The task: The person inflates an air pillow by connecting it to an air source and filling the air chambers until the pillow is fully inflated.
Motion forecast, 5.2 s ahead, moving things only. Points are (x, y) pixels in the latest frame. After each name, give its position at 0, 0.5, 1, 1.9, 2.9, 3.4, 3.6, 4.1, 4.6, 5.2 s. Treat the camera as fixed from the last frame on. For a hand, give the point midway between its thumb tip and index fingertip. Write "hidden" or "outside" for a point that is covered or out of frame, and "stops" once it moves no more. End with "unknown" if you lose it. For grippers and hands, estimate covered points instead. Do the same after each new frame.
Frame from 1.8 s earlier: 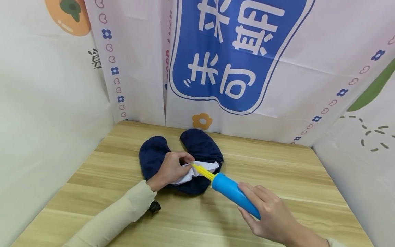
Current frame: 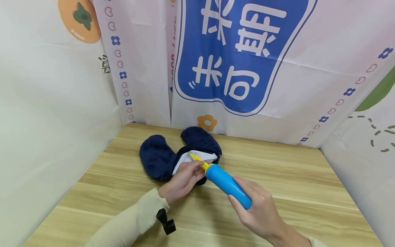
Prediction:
navy U-shaped inflatable neck pillow: (180, 157) (178, 154) (173, 152) stops
blue hand pump with yellow nozzle: (222, 180) (212, 183) (215, 187) (223, 195) (223, 191) (214, 190) (207, 185) (225, 193) (220, 190) (221, 190)
left hand: (200, 162) (198, 157) (190, 154) (190, 157) (192, 156) (193, 161) (193, 163) (193, 158) (192, 159) (194, 162)
right hand: (225, 187) (212, 191) (218, 195) (228, 206) (229, 203) (219, 200) (211, 193) (232, 205) (227, 203) (227, 201)

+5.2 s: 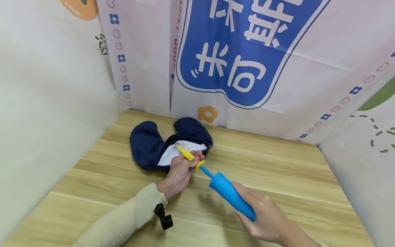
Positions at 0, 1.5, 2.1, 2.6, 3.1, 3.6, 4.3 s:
blue hand pump with yellow nozzle: (221, 185) (237, 196) (208, 175) (233, 187) (214, 177) (227, 184) (215, 179)
right hand: (227, 195) (248, 211) (213, 184) (242, 201) (221, 187) (236, 195) (222, 190)

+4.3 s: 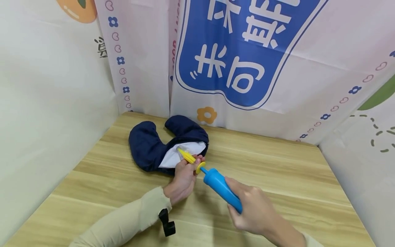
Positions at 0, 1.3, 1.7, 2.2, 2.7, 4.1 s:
blue hand pump with yellow nozzle: (215, 180) (210, 179) (232, 190) (224, 185) (216, 175) (224, 185)
right hand: (221, 191) (215, 189) (242, 203) (234, 198) (223, 186) (232, 198)

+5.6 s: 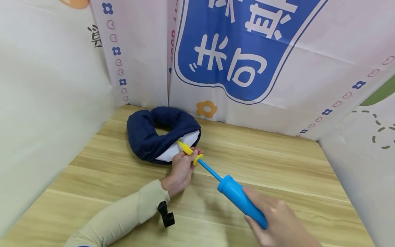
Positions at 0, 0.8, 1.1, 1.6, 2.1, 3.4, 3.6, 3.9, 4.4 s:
blue hand pump with yellow nozzle: (228, 187) (228, 184) (238, 191) (213, 177) (235, 190) (217, 177) (218, 177) (215, 177) (219, 171)
left hand: (192, 149) (196, 150) (197, 150) (198, 155) (195, 151) (176, 149) stops
right hand: (235, 201) (235, 197) (247, 206) (218, 186) (244, 205) (221, 185) (221, 185) (219, 184) (220, 175)

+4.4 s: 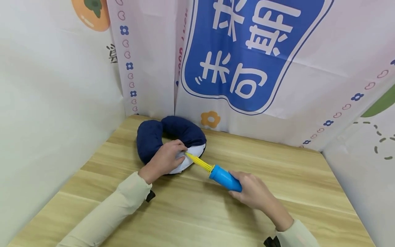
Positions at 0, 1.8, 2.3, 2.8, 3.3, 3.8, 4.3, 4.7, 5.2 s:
navy U-shaped inflatable neck pillow: (171, 145) (178, 149) (170, 148) (182, 153) stops
blue hand pump with yellow nozzle: (222, 177) (236, 177) (275, 174) (270, 172) (268, 172) (267, 173) (265, 184) (265, 184) (264, 189)
left hand: (181, 154) (187, 156) (181, 155) (192, 162) stops
right hand: (223, 181) (214, 171) (255, 168) (249, 168) (247, 168) (246, 165) (225, 158) (214, 163) (229, 167)

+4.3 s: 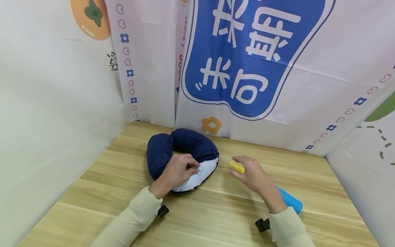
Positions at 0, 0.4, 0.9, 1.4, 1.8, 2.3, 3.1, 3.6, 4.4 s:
blue hand pump with yellow nozzle: (269, 189) (269, 189) (267, 197) (269, 181) (270, 182) (269, 186) stops
right hand: (226, 164) (215, 169) (231, 173) (234, 167) (232, 165) (237, 171) (253, 183) (223, 170) (196, 171)

